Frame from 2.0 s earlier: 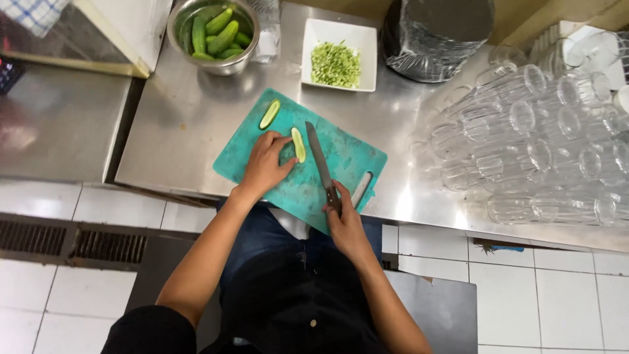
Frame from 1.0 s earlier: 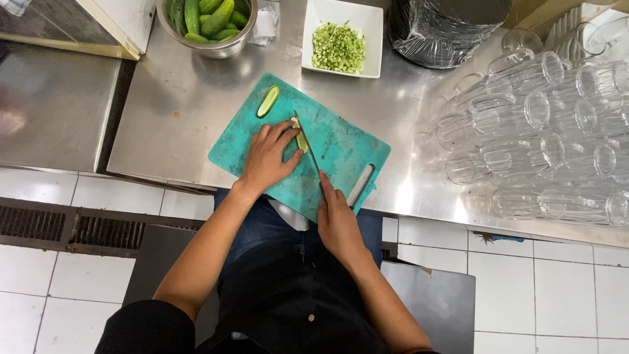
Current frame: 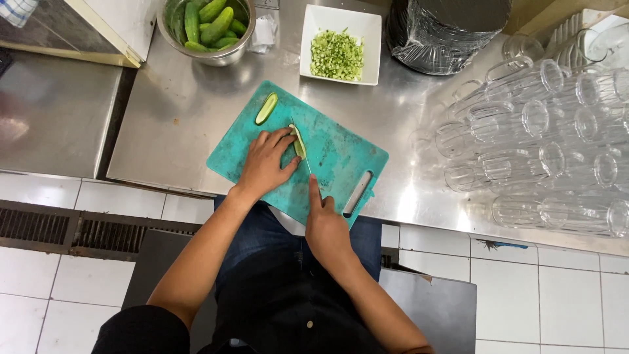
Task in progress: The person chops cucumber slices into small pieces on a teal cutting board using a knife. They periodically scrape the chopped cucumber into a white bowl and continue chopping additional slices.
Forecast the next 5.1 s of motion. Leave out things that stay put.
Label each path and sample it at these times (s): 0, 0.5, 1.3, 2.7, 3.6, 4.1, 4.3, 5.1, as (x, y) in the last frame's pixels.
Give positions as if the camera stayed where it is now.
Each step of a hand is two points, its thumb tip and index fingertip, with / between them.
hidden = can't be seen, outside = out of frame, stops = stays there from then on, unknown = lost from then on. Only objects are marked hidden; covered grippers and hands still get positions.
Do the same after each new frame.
right hand: (316, 213)/(313, 179) (321, 221)/(319, 186) (322, 218)/(321, 183) (320, 229)/(318, 191) (334, 226)/(328, 190) (322, 218)/(320, 182) (321, 216)/(319, 181) (315, 209)/(312, 173)

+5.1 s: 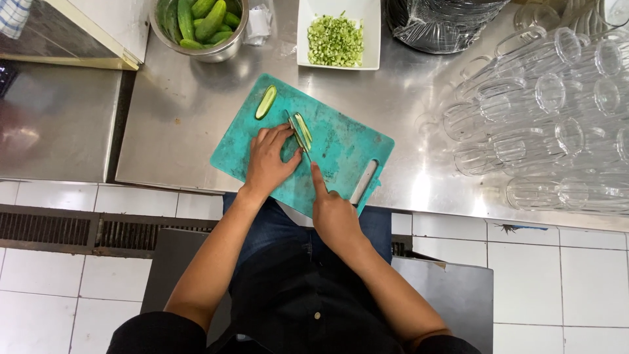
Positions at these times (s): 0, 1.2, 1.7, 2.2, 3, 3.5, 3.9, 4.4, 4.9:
kitchen knife with dark handle: (307, 154) (305, 153) (304, 151) (311, 167) (331, 165) (332, 169) (330, 164) stops
left hand: (299, 150)/(293, 134) (299, 150)/(293, 134) (299, 151)/(293, 135) (298, 149)/(293, 133) (315, 128)/(289, 109) (304, 135)/(304, 107) (296, 149)/(294, 131) (290, 144)/(288, 141) (300, 137)/(298, 127)
right hand: (320, 202)/(315, 165) (319, 200)/(313, 163) (319, 201)/(312, 162) (330, 224)/(323, 187) (340, 210)/(348, 178) (340, 212)/(346, 186) (339, 203)/(346, 175) stops

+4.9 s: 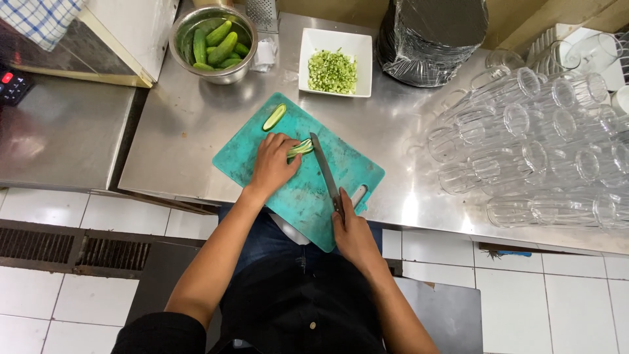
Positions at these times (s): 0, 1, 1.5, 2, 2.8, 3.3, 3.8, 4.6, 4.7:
kitchen knife with dark handle: (327, 176) (319, 178) (318, 172) (315, 172) stops
right hand: (336, 215)/(340, 189) (330, 219)/(333, 192) (331, 218)/(331, 187) (329, 219)/(327, 188) (322, 226)/(318, 191) (327, 221)/(325, 187) (327, 218)/(324, 187) (323, 220)/(321, 188) (322, 218)/(320, 184)

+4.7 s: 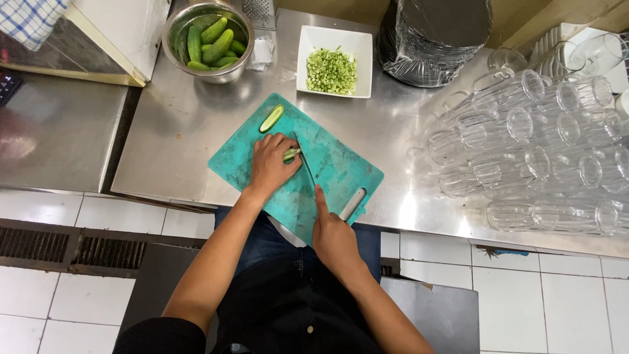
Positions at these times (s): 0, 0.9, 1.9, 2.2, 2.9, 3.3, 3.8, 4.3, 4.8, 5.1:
left hand: (297, 155)/(296, 149) (296, 156)/(294, 150) (292, 158)/(291, 148) (287, 161)/(284, 149) (288, 166)/(285, 155) (283, 161)/(279, 156) (281, 152)/(279, 143) (284, 150)/(279, 131) (279, 148)/(284, 135) (291, 160)/(291, 152)

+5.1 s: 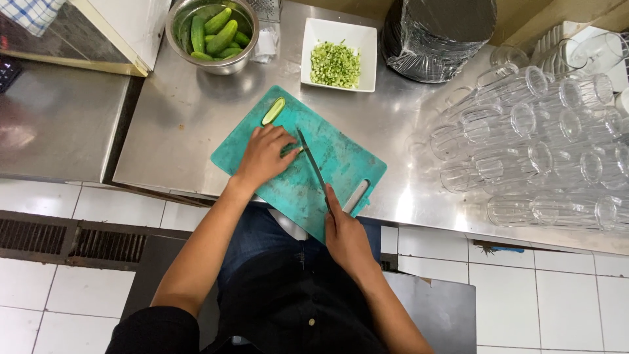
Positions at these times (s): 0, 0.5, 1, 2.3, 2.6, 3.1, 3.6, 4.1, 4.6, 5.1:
left hand: (295, 153)/(294, 145) (299, 151)/(299, 151) (298, 150)/(298, 152) (297, 152)/(297, 154) (296, 152)/(296, 154) (296, 152)/(296, 155) (294, 153)/(294, 156) (294, 153)/(295, 154) (300, 156)/(302, 149) (309, 164)/(311, 163)

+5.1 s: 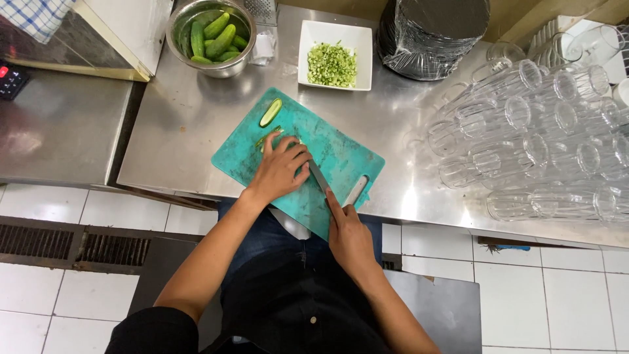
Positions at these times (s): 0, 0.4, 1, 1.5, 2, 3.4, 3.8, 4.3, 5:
kitchen knife with dark handle: (319, 177) (322, 181) (329, 185) (334, 185) (341, 182) (312, 180) (307, 175) (313, 178) (314, 178)
left hand: (307, 162)/(309, 161) (301, 150)/(303, 150) (302, 153)/(308, 149) (310, 152)/(315, 148) (289, 144)/(293, 136) (290, 152)/(290, 154) stops
right hand: (335, 219)/(329, 189) (341, 227)/(334, 198) (344, 228)/(343, 203) (348, 223)/(349, 197) (353, 221)/(359, 197) (328, 225)/(323, 196) (322, 220)/(317, 191) (330, 223)/(325, 194) (330, 225)/(325, 194)

